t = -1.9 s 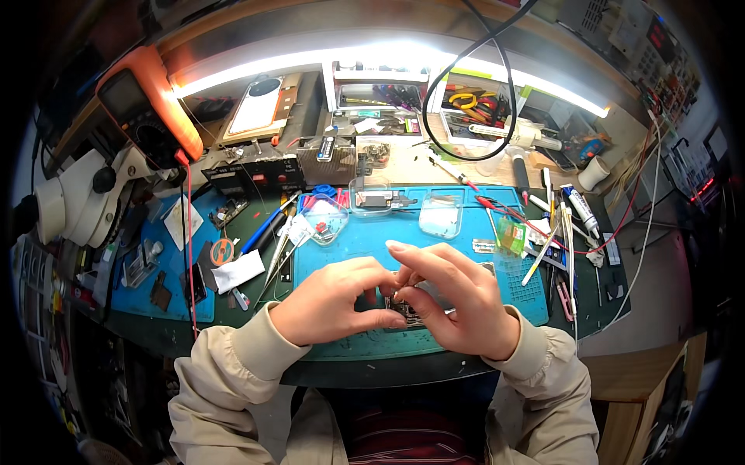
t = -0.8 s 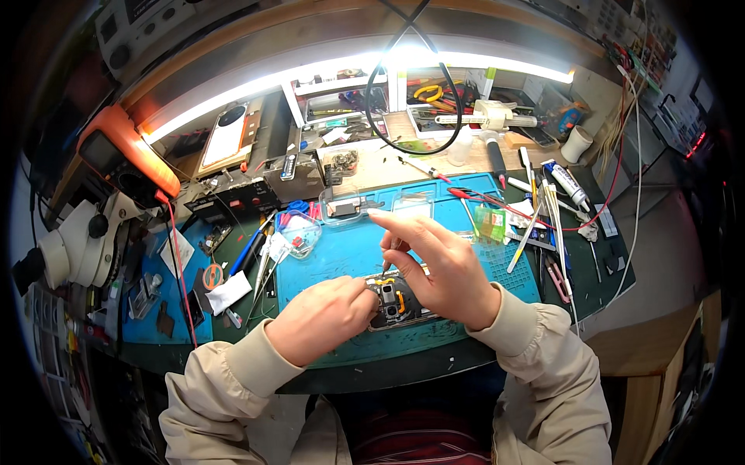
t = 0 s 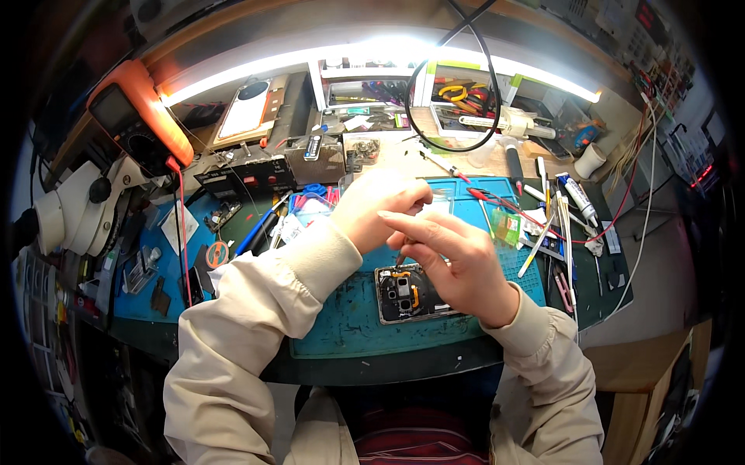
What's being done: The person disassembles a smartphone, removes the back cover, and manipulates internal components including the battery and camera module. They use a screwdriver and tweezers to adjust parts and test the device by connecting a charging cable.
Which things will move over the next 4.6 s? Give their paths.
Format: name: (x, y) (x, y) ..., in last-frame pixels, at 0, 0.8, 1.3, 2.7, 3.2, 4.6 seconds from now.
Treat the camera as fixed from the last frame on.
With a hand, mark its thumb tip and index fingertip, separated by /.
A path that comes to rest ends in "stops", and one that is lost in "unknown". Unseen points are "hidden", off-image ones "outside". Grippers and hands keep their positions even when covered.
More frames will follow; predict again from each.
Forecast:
precision screwdriver: (404, 250) (400, 242) (402, 236) (455, 208) (432, 225) (378, 231)
left hand: (415, 214)/(421, 202) (395, 267)/(393, 235) (404, 267)/(408, 219) (389, 254)/(390, 246) (397, 223)/(398, 213) (385, 268)/(386, 218)
right hand: (404, 256)/(383, 220) (396, 247)/(376, 202) (398, 252)/(383, 198) (462, 202)/(465, 154) (435, 221)/(432, 175) (383, 251)/(361, 207)

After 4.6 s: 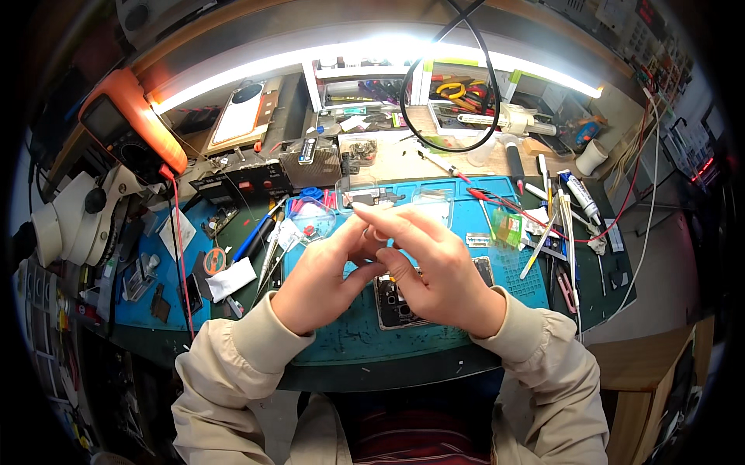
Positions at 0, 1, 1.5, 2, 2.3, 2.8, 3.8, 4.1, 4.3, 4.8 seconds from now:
precision screwdriver: (376, 236) (384, 239) (383, 246) (396, 240) (521, 184) (519, 199) stops
yellow-handled tweezers: (537, 250) (537, 250) (537, 250) (537, 250) (537, 250) (537, 250) (484, 285) (454, 293) (463, 282) (441, 290)
black internal phone cover with flap: (402, 305) (402, 305) (402, 305) (402, 305) (402, 305) (402, 305) (402, 305) (415, 297) (412, 297) (402, 296)
left hand: (384, 272)/(384, 222) (391, 279)/(395, 222) (392, 277)/(382, 240) (383, 279)/(379, 265) (396, 248)/(396, 241) (407, 241)/(415, 222) (369, 280)/(391, 234) (410, 282)/(458, 248) (393, 291)/(420, 284) (376, 296)/(390, 293)
right hand: (381, 256)/(357, 212) (383, 262)/(357, 211) (381, 256)/(353, 205) (398, 245)/(376, 190) (510, 176)/(541, 115) (509, 208)/(515, 185) (497, 292)/(496, 285) (465, 299)/(460, 291) (474, 287)/(469, 279) (435, 297)/(450, 288)

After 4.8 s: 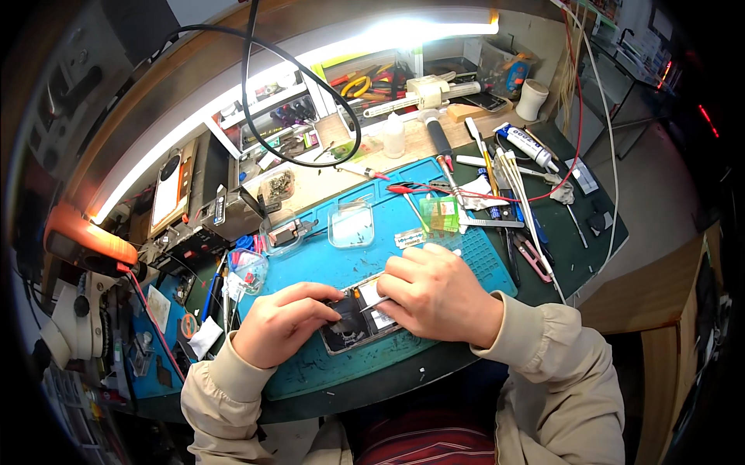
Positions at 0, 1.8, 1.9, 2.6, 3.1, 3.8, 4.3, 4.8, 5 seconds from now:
opened smartphone: (370, 312) (385, 310) (388, 307) (391, 301) (386, 301) (375, 310) (372, 310) stops
precision screwdriver: (452, 185) (452, 185) (452, 185) (471, 144) (328, 273) (312, 288) (300, 288) (296, 288) (289, 293)
yellow-handled tweezers: (377, 303) (403, 286) (409, 279) (448, 277) stops
left hand: (324, 323)/(332, 317) (352, 359)/(327, 301) (353, 357)/(328, 300) (352, 338)/(335, 296) (331, 305)/(343, 284) (336, 306)/(334, 267) (354, 298)/(338, 244) (356, 300)/(338, 241) (356, 296)/(329, 231)
right hand: (382, 308)/(393, 296) (411, 288)/(411, 280) (419, 284)/(417, 275) (480, 163)/(472, 126) (351, 262)/(313, 229) (346, 286)/(300, 257) (335, 292)/(286, 255) (334, 286)/(289, 250) (335, 283)/(285, 251)

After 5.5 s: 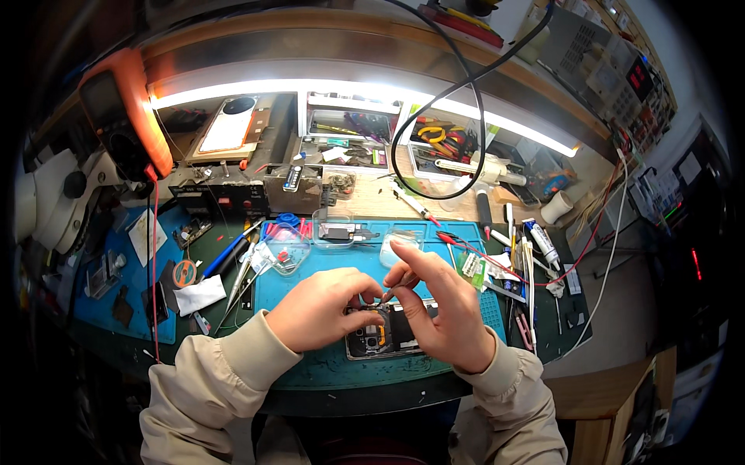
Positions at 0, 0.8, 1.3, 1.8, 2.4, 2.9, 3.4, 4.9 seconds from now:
opened smartphone: (397, 329) (404, 326) (402, 330) (382, 329) (386, 330) (389, 329) (403, 317) (365, 310)
precision screwdriver: (397, 288) (480, 257) (449, 291) stops
black internal phone cover with flap: (382, 331) (382, 331) (386, 326) (357, 315) (364, 316) (382, 321) (400, 363) (465, 241)
left hand: (377, 319)/(373, 301) (396, 309)/(422, 291) (370, 313)/(383, 311) (363, 358)/(378, 276) (353, 356)/(358, 264) (352, 353)/(370, 273) (361, 386)/(406, 315) (348, 324)/(349, 286)
right hand: (401, 290)/(390, 239) (476, 262)/(482, 241) (405, 320)/(392, 308) (375, 319)/(369, 291) (389, 317)/(379, 297) (392, 324)/(383, 294) (404, 330)/(390, 309) (382, 307)/(376, 292)

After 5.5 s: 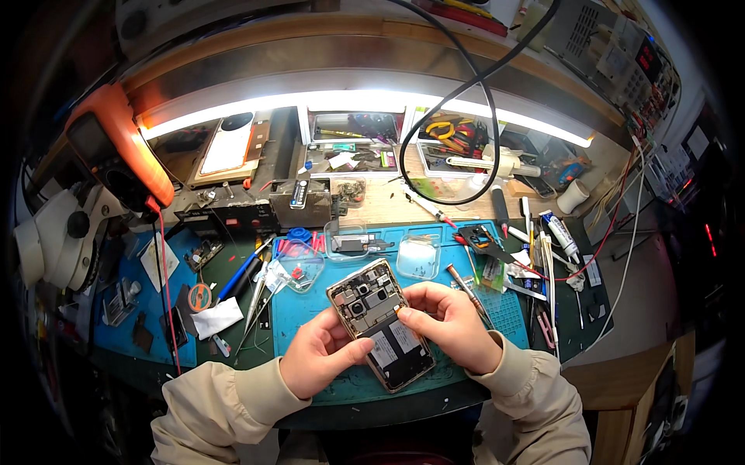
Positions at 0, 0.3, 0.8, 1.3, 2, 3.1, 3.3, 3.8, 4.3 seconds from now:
opened smartphone: (382, 325) (380, 326) (379, 325) (363, 320) (375, 323) (376, 289) (378, 292) (362, 290) (357, 288)
white multi-head charging cable: (630, 242) (630, 242) (630, 242) (630, 242) (630, 242) (641, 310) (639, 308) (670, 324) (667, 328)
left hand: (367, 344)/(368, 308) (369, 348)/(371, 310) (366, 346)/(369, 310) (338, 342)/(352, 296) (352, 328)/(370, 306) (365, 310)/(373, 280) (365, 311)/(374, 283) (351, 303)/(366, 279) (351, 305)/(362, 279)
right hand: (398, 315)/(391, 303) (396, 314)/(391, 307) (394, 314)/(389, 295) (389, 332)/(371, 317) (559, 318)/(561, 312) (480, 320)/(492, 307) (488, 316)/(496, 302) (430, 369)/(424, 355) (418, 357)/(410, 350)

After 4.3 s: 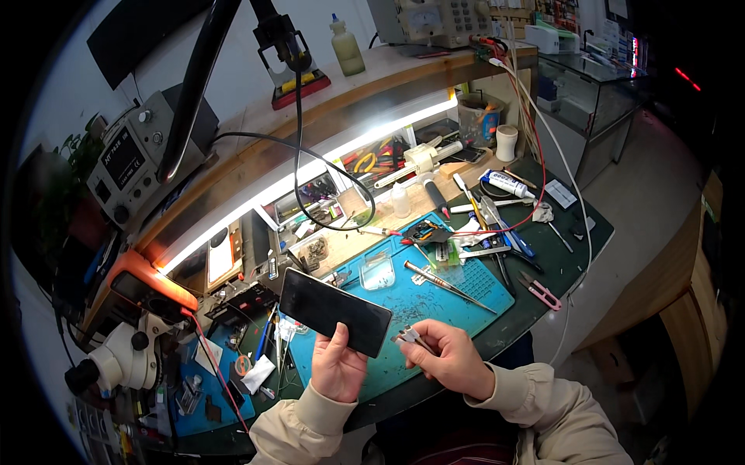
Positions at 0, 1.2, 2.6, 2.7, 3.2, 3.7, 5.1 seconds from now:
opened smartphone: (335, 313) (343, 311) (368, 317) (367, 317) (368, 319) (386, 325) (397, 343)
white multi-head charging cable: (583, 207) (590, 207) (585, 181) (582, 181) (583, 180) (586, 182) (516, 204)
left hand: (339, 326)/(341, 305) (349, 330)/(344, 307) (368, 336)/(367, 317) (369, 337)/(367, 317) (368, 336)/(368, 316) (390, 349)/(388, 321) (416, 359)/(420, 326)
right hand: (401, 346)/(399, 343) (397, 351)/(410, 342) (406, 364)/(415, 352) (406, 365)/(415, 353) (416, 348)/(427, 324) (413, 362)/(408, 337) (397, 329)/(399, 318)

